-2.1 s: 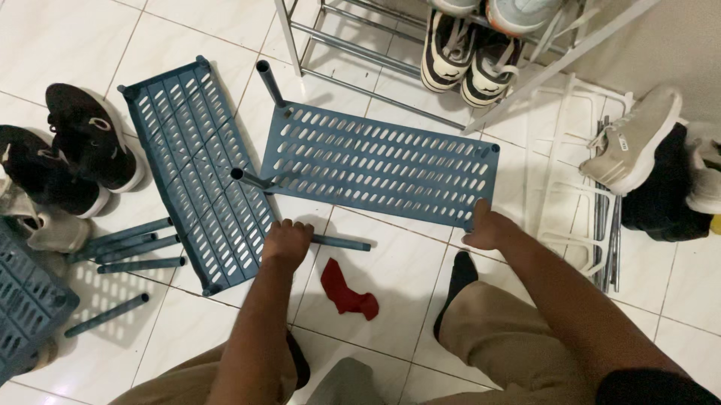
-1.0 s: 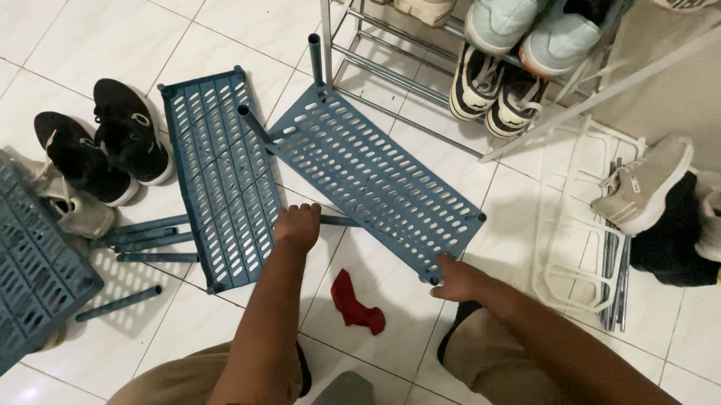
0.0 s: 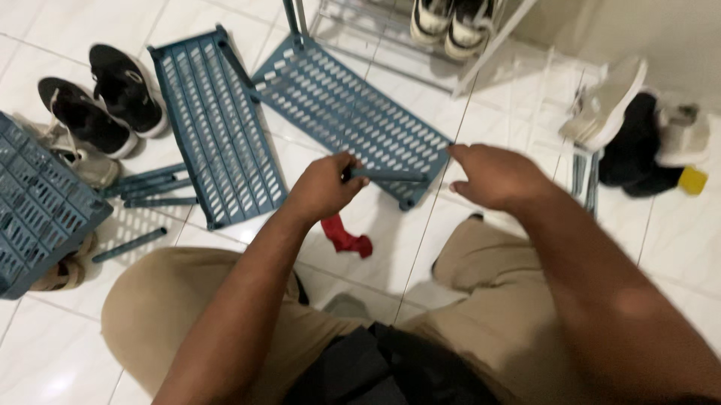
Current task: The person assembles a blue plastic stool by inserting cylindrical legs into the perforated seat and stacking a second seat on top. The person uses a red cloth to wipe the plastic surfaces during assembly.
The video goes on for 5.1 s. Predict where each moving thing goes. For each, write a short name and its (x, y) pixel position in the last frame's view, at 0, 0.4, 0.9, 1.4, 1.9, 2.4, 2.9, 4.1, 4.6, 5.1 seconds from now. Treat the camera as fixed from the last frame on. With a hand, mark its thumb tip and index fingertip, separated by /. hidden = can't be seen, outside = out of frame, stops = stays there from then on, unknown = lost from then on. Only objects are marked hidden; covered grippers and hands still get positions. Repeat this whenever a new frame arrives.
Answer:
blue cylindrical leg: (385, 175) (392, 191) (406, 195) (417, 195) (414, 198) (414, 198) (410, 204) (419, 201) (419, 202) (410, 206)
left hand: (364, 182)/(355, 170) (394, 198)/(388, 187) (407, 206)/(402, 193) (421, 208)/(417, 196) (420, 211)/(417, 199) (420, 210)/(414, 202) (415, 213)/(407, 206) (423, 209)/(418, 204) (418, 214)/(417, 199) (340, 200)/(327, 183)
right hand: (449, 182)/(444, 145) (443, 203)/(439, 177) (444, 196)/(442, 181) (424, 206)/(426, 200) (422, 206)/(429, 199) (420, 205)/(427, 195) (428, 209)/(427, 201) (432, 206)/(436, 202) (430, 205)/(439, 200) (364, 190)/(382, 173)

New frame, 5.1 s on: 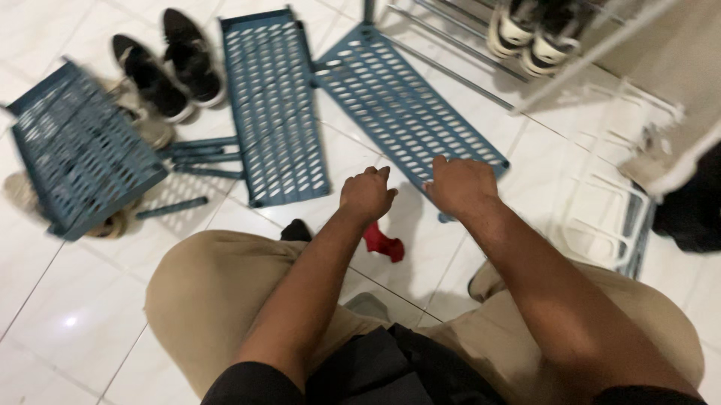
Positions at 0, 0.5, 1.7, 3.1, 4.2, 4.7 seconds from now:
blue cylindrical leg: (467, 213) (451, 221) stops
blue cylindrical leg: (208, 172) (208, 172) (210, 166) (554, 165) (515, 176) (514, 179)
left hand: (394, 192)/(384, 173) (305, 176)/(290, 166) (249, 177)/(236, 171) (488, 228)/(474, 194) (432, 229)/(435, 222) (433, 232)/(434, 222)
right hand: (425, 186)/(446, 173) (356, 210)/(365, 195) (333, 194)/(335, 178) (559, 168)/(569, 156) (526, 183)/(531, 174) (531, 184)/(537, 175)

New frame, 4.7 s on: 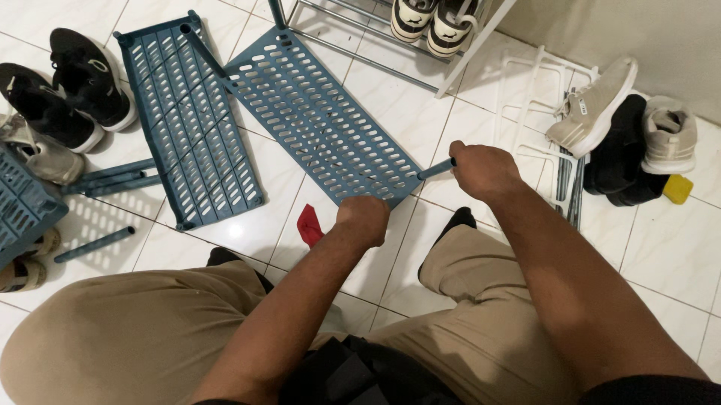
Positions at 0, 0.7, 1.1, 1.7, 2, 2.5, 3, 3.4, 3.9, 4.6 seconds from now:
red cloth: (310, 226) (310, 226) (310, 226) (310, 226) (310, 226) (310, 226) (310, 226) (338, 251) (373, 160) (463, 173)
left hand: (371, 233)/(372, 222) (374, 233)/(378, 222) (384, 231)/(385, 230) (387, 238)/(388, 238) (389, 237)/(391, 237) (384, 238)/(385, 237) (353, 249)/(352, 220) (325, 253)/(318, 239) (366, 165)/(372, 149) (439, 178)/(442, 166)
right hand: (454, 172)/(460, 162) (440, 173)/(446, 171) (443, 176)/(455, 169) (443, 176)/(460, 170) (440, 173)/(460, 169) (436, 113)/(451, 113) (434, 125)/(446, 123) (438, 125)/(451, 122) (438, 154)/(442, 135) (483, 165)/(477, 158)

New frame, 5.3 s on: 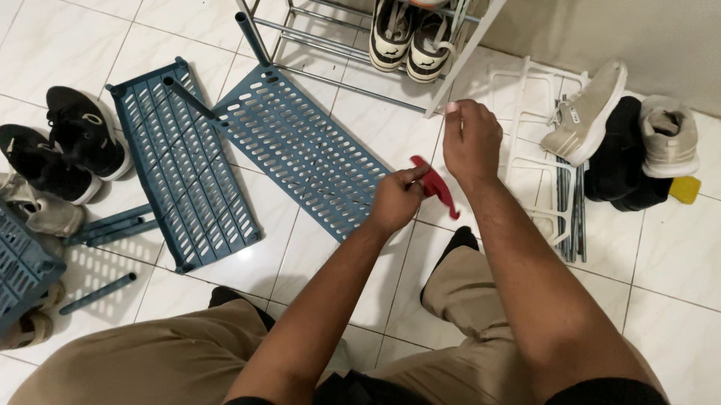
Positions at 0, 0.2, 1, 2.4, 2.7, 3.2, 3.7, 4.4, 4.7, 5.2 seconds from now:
blue perforated seat with legs: (310, 155) (310, 155) (310, 155) (310, 155) (310, 155) (310, 155) (319, 166) (370, 156) (377, 155) (376, 172)
blue cylindrical leg: hidden hidden hidden hidden hidden hidden hidden (466, 213) (476, 211) (483, 211)
blue cylindrical leg: (423, 193) (423, 193) (423, 193) (423, 193) (423, 193) (423, 193) (426, 196) (493, 131) stops
red cloth: (435, 186) (416, 176) (408, 172) (362, 263) (359, 271) (368, 294) (377, 316) hidden hidden hidden
left hand: (420, 185)/(428, 171) (408, 190)/(415, 178) (420, 214)/(428, 203) (380, 251)/(377, 250) (369, 265)/(365, 261) (365, 274)/(356, 269) (346, 267)/(336, 258) (272, 199)/(240, 190) (249, 155)/(227, 126) (253, 184)/(255, 174)
right hand: (451, 110)/(451, 111) (440, 120)/(443, 121) (426, 123)/(430, 118) (389, 145)/(396, 139) (357, 181)/(364, 174) (336, 223)/(345, 216) (361, 268)/(368, 250) (485, 208)/(483, 208) (494, 202)/(496, 201) (498, 189)/(502, 185)

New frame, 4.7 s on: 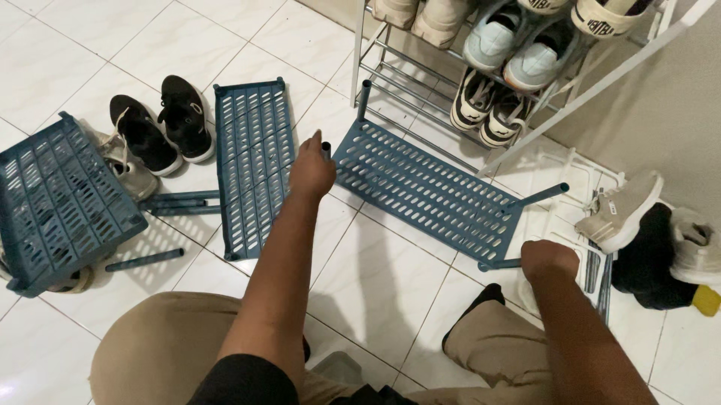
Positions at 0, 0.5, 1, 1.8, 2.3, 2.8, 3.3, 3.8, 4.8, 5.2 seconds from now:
blue perforated seat with legs: (428, 191) (430, 205) (425, 241) (422, 232) stops
blue cylindrical leg: (509, 264) (516, 266) (552, 267) (541, 254) stops
blue cylindrical leg: (543, 195) (550, 191) (533, 191) (524, 181) stops
red cloth: hidden hidden (446, 242) (348, 187) (349, 202) (345, 211) (346, 206) (365, 247) hidden hidden
left hand: (328, 162)/(316, 134) (323, 188)/(325, 180) (339, 290)/(340, 278) (329, 201)/(336, 193) (332, 210)/(331, 202) (331, 212)/(325, 208) (330, 207)/(326, 200) (345, 236)/(345, 226) (320, 279)/(323, 276) (329, 295)/(326, 283)
right hand: (537, 258)/(537, 258) (543, 246)/(546, 244) (432, 233)/(444, 226) (337, 207)/(329, 195) (348, 172)/(348, 167) (324, 151)/(333, 144) (331, 160)/(332, 159) (354, 210)/(349, 215) (324, 244)/(337, 255) (327, 246)/(338, 255)

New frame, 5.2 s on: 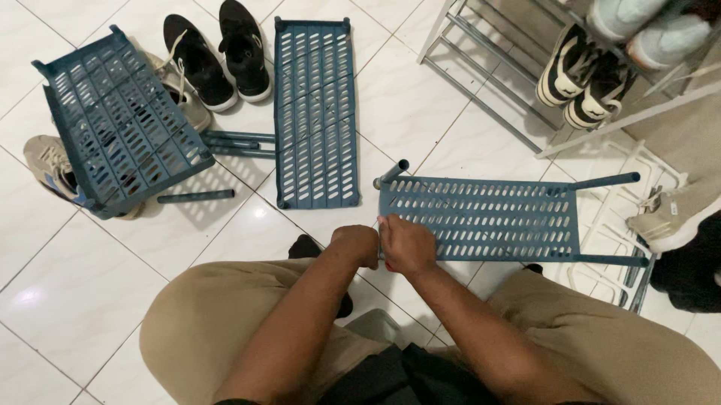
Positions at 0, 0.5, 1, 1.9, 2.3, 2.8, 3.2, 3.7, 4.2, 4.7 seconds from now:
blue perforated seat with legs: (479, 219) (472, 223) (468, 200) (467, 190) stops
blue perforated seat panel: (317, 114) (317, 114) (317, 114) (317, 114) (317, 114) (313, 115) (313, 112) (299, 95) (384, 9) outside
red cloth: hidden (468, 229) (536, 258) (455, 212) (433, 203) stops
left hand: (371, 269)/(367, 255) (385, 267)/(383, 252) (367, 196)/(363, 189) (448, 219)/(444, 213) (349, 225)/(347, 216) (342, 222)/(340, 220) (339, 212)/(341, 210) (327, 153)/(326, 141) (358, 102)/(351, 77) (375, 54)/outside
right hand: (381, 219)/(389, 230) (463, 189)/(470, 203) (514, 218)/(524, 219) (463, 217)/(467, 202) (463, 224)/(473, 205) (464, 210)/(472, 195) (469, 200)/(476, 186) (484, 197)/(492, 178) (520, 204)/(529, 183) (552, 208)/(560, 188)

